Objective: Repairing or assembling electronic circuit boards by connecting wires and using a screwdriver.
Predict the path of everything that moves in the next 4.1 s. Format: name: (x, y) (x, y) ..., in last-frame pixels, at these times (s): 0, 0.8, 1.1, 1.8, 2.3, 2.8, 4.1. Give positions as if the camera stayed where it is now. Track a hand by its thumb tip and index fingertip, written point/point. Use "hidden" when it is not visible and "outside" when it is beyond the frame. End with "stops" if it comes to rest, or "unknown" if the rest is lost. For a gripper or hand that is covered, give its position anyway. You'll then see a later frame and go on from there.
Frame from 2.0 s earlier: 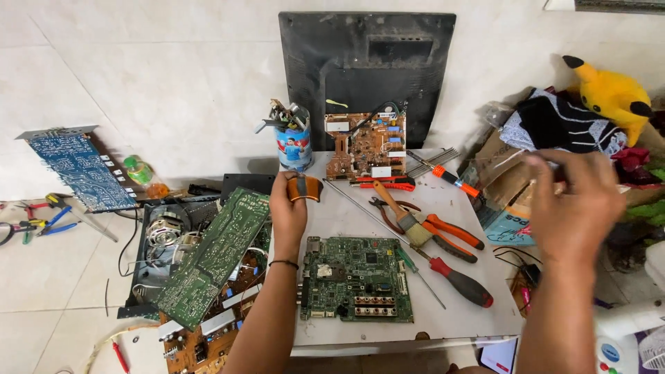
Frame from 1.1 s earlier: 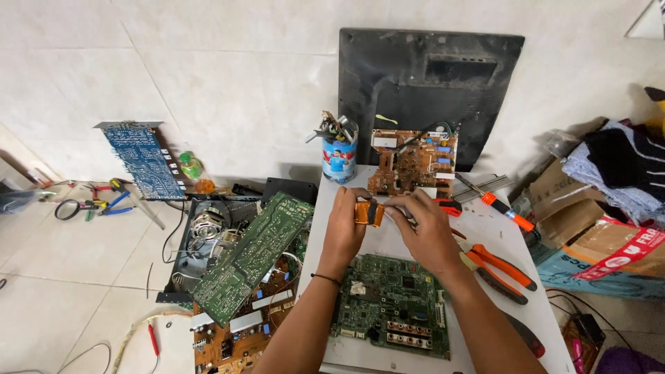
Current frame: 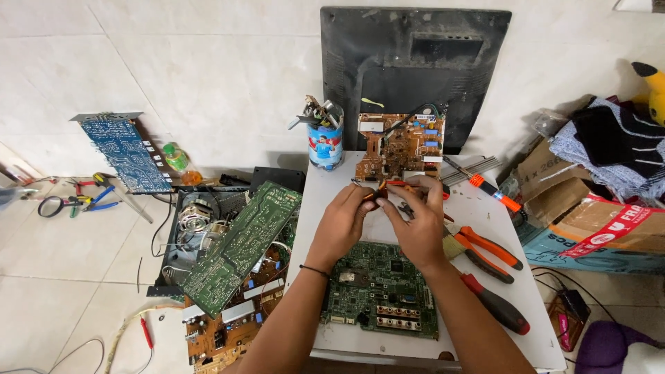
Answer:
spool of copper wire: (376, 194) (376, 193) (374, 196) (353, 184) (356, 194) (356, 201) (322, 175)
left hand: (373, 201)/(375, 197) (381, 209)/(378, 197) (376, 204)/(371, 194) (342, 184)/(342, 180) (332, 183)/(341, 183) (342, 186)/(350, 178) (314, 176)/(316, 167)
right hand: (380, 198)/(387, 189) (392, 194)/(394, 191) (389, 201)/(389, 201) (374, 207)/(375, 211) (398, 192)/(399, 182) (426, 177)/(436, 163) (372, 235)/(377, 240)

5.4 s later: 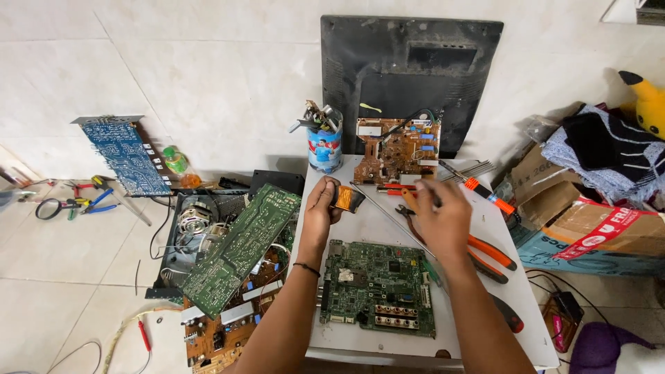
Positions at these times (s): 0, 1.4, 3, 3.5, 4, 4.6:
spool of copper wire: (348, 198) (340, 197) (333, 189) (334, 187) (362, 174) (395, 206)
left hand: (327, 183)/(337, 191) (316, 183)/(329, 192) (312, 177)/(321, 188) (324, 177)/(324, 183) (359, 160)/(354, 163) (392, 222)/(371, 181)
right hand: (419, 186)/(418, 185) (590, 317)/(589, 310) unknown

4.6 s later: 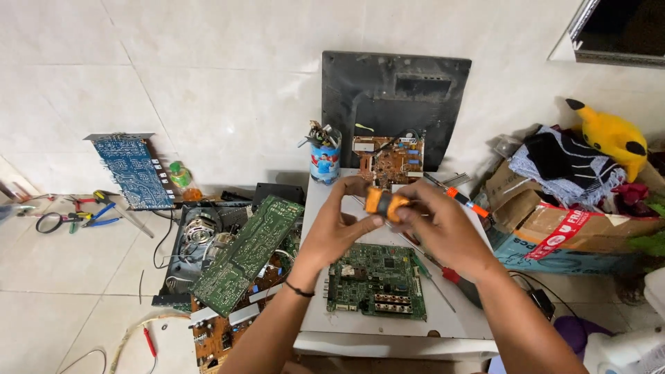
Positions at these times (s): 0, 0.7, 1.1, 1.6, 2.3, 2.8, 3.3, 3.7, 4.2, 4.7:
spool of copper wire: (386, 204) (416, 192) (408, 251) (423, 253) (627, 218) (493, 222) (460, 224) (431, 222) (436, 224) (436, 224)
left hand: (384, 216)/(365, 185) (352, 205)/(361, 218) (326, 195)/(330, 199) (230, 200)/(228, 203) (279, 197)/(277, 184) (454, 299)/(462, 291) (313, 311)/(314, 305) (190, 357)/(191, 360) (273, 351)/(274, 336) (392, 288)/(393, 281)
right hand: (402, 212)/(391, 200) (446, 194)/(430, 190) (427, 238)/(407, 236) (435, 255)/(427, 246) (628, 226)/(641, 227) (503, 230)/(502, 228) (464, 230)/(469, 227) (439, 220)/(446, 223) (392, 257)/(393, 240) (464, 289)/(458, 275)

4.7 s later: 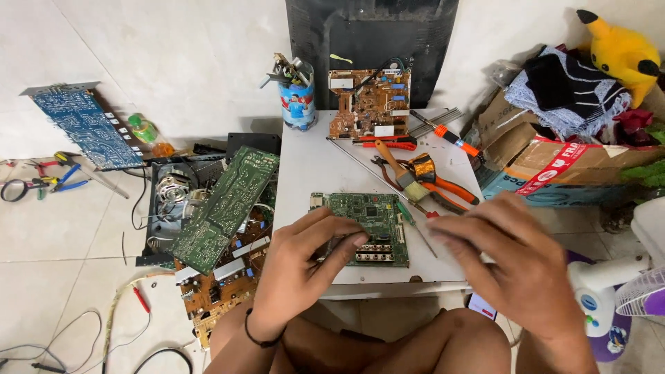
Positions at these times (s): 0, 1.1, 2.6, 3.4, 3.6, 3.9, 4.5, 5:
left hand: (359, 242)/(361, 235) (388, 322)/(386, 317) (353, 244)/(351, 239) (352, 257)/(350, 247) stops
right hand: (442, 238)/(435, 223) (404, 322)/(406, 317) (367, 237)/(367, 241) (365, 240)/(362, 239) (366, 240)/(362, 240) (365, 240)/(362, 239) (370, 228)/(361, 230) (372, 233)/(363, 233)

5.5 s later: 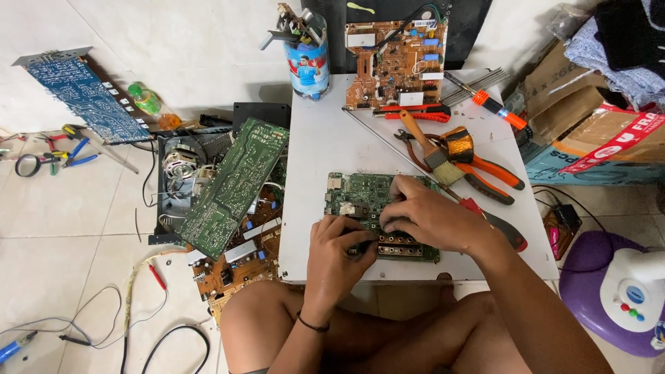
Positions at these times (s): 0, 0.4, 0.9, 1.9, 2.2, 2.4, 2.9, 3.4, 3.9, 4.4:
left hand: (374, 246)/(376, 238) (373, 246)/(375, 237) (376, 243)/(376, 240) (377, 242)/(377, 239) (377, 246)/(376, 239) (373, 243)/(369, 216) (351, 232)/(363, 205) (358, 236)/(365, 209) (368, 236)/(375, 224) (382, 245)/(378, 235)
right hand: (392, 228)/(387, 225) (393, 227)/(387, 225) (386, 228)/(383, 226) (395, 246)/(397, 244) (390, 243)/(391, 243) (382, 239)/(383, 239) (378, 239)/(377, 237) (379, 232)/(377, 228) (393, 233)/(398, 231) (396, 230)/(395, 229)

